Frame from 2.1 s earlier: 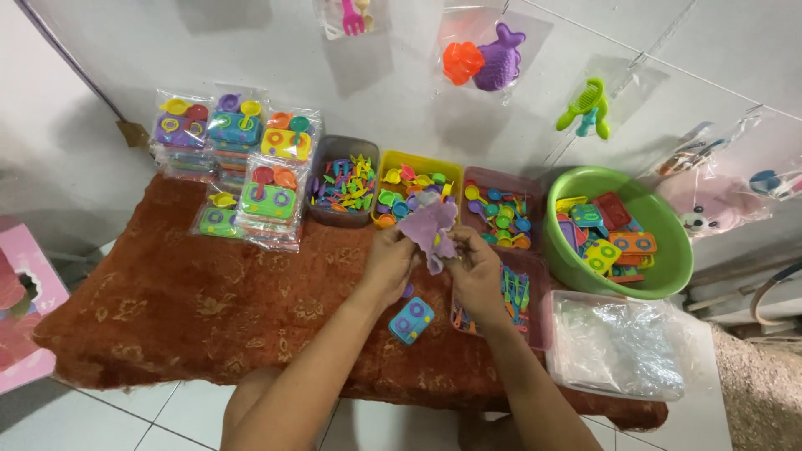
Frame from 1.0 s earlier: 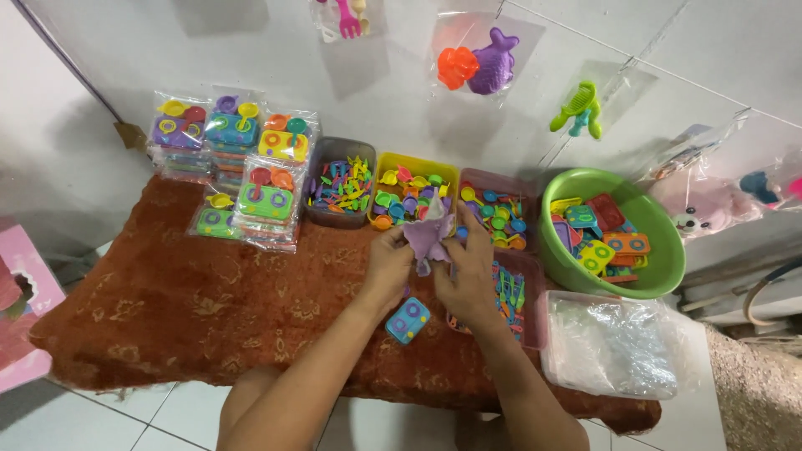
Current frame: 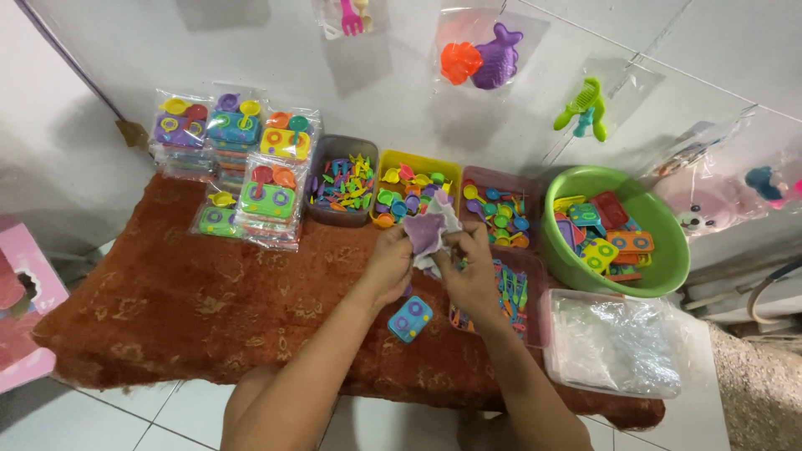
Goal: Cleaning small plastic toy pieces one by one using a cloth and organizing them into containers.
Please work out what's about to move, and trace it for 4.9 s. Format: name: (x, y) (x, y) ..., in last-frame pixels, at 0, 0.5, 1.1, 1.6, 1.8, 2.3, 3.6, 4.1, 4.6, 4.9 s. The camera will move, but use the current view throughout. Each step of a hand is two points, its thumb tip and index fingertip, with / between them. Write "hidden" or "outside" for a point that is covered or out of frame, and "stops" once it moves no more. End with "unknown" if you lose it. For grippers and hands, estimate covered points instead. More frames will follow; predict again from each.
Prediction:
purple and white cloth: (430, 232) (444, 237) (454, 237) (453, 237) (449, 234) (451, 235) (434, 229) (429, 237) (442, 229) (451, 234)
left hand: (432, 229)/(434, 220) (443, 237)/(442, 223) (452, 232)/(439, 223) (449, 232)/(437, 228) (441, 221)/(440, 227) (441, 228)/(440, 223) (426, 227)/(434, 223) (420, 222)/(427, 222) (437, 217)/(437, 225) (458, 239)/(443, 224)
right hand: (433, 248)/(437, 245) (448, 242)/(437, 240) (459, 263)/(451, 253) (450, 282)/(440, 265) (450, 249)/(444, 237) (459, 246)/(458, 247) (438, 251)/(429, 241) (431, 250)/(433, 249) (443, 241)/(441, 243) (459, 236)/(456, 253)

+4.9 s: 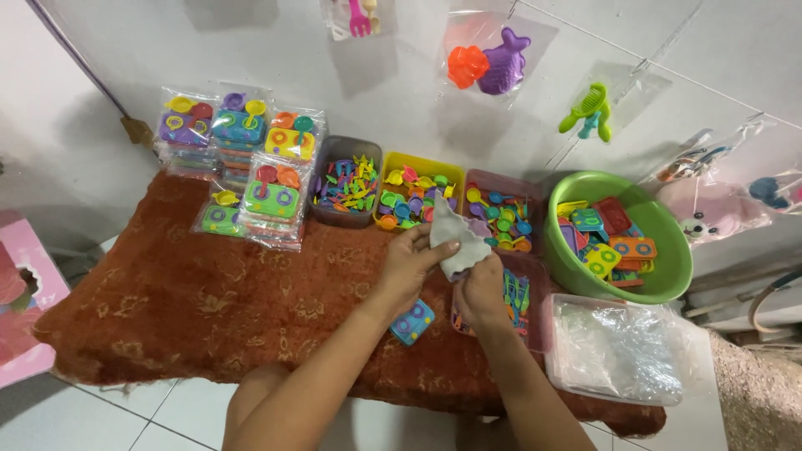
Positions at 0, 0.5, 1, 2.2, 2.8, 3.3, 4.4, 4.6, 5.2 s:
purple and white cloth: (456, 238) (450, 234) (440, 232) (458, 236) (447, 236) (447, 235) (453, 248) stops
left hand: (463, 244)/(448, 229) (458, 239)/(443, 232) (437, 226)/(439, 228) (457, 239)/(454, 227) (436, 227)/(441, 228) (441, 220)/(441, 227) (433, 233)/(451, 234) (440, 237)/(454, 253) (442, 243)/(458, 262)
right hand: (464, 241)/(461, 258) (469, 241)/(460, 258) (446, 260)/(432, 236) (460, 255)/(448, 243) (456, 248)/(448, 243) (464, 243)/(446, 242) (473, 242)/(461, 223) (486, 234)/(460, 231) (481, 232)/(463, 249)

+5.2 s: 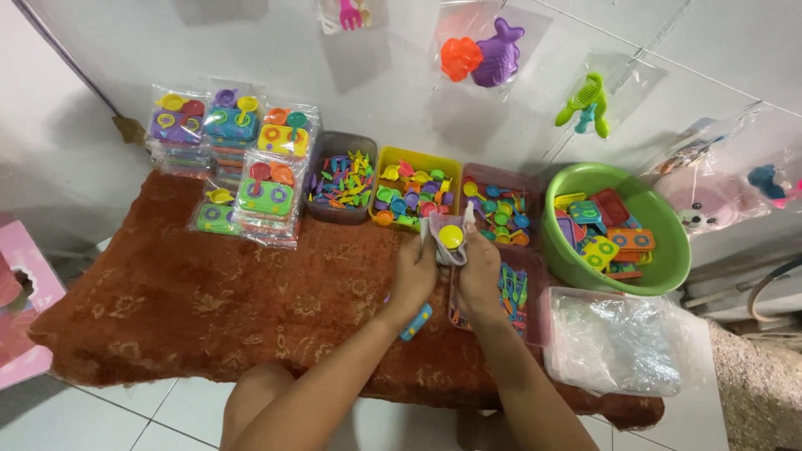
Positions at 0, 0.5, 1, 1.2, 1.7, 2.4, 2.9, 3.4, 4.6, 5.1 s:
purple and white cloth: (447, 246) (445, 237) (456, 233) (452, 241) (431, 240) (448, 228) (426, 228) (420, 242) (437, 243) (385, 238)
small yellow toy pan: (450, 236) (439, 234) (441, 231) (440, 226) (427, 222) (410, 216) hidden hidden (375, 288) (375, 288)
left hand: (434, 238)/(451, 256) (426, 237)/(440, 244) (446, 246)/(446, 213) (448, 236)/(439, 228) (424, 220)/(422, 248) (415, 212)/(405, 202) (425, 224)/(433, 230) (420, 239)/(429, 247) (400, 235)/(398, 237) (381, 215)/(376, 221)
right hand: (473, 226)/(455, 244) (462, 227)/(443, 225) (458, 228)/(450, 228) (460, 228)/(445, 242) (425, 247)/(435, 246) (461, 233)/(448, 231) (427, 246)/(427, 224) (441, 246)/(429, 223) (462, 236)/(457, 232) (412, 199)/(400, 198)

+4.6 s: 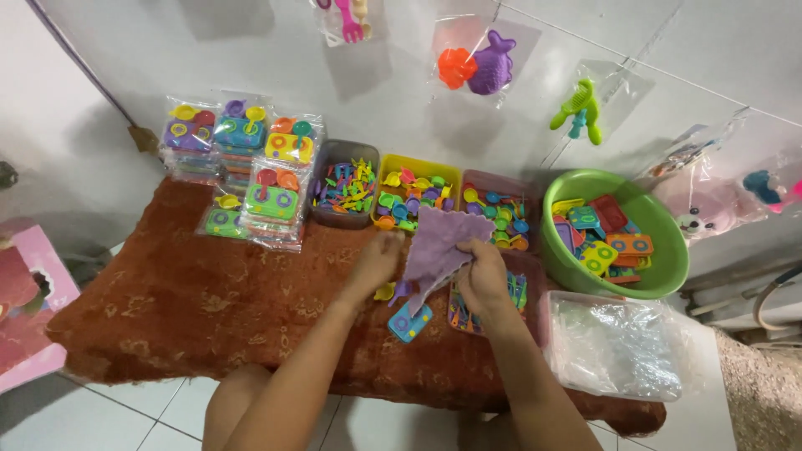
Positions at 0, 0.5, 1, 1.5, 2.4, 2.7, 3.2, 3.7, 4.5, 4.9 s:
purple and white cloth: (439, 248) (387, 243) (223, 200) (233, 201) (241, 200) (252, 198) (377, 231) (403, 247) (412, 239) (412, 241)
left hand: (402, 240)/(401, 242) (383, 220)/(379, 226) (202, 196)/(203, 196) (202, 199)/(215, 197) (210, 194)/(222, 192) (229, 192)/(239, 193) (385, 222)/(385, 231) (409, 225)/(409, 231) (408, 223)/(405, 239) (409, 223)/(404, 238)
right hand: (463, 241)/(458, 237) (415, 205)/(404, 205) (327, 184)/(323, 183) (337, 196)/(341, 190) (324, 194)/(325, 191) (337, 170)/(341, 168) (383, 229)/(384, 224) (409, 248)/(400, 244) (428, 241)/(420, 239) (422, 245)/(414, 240)

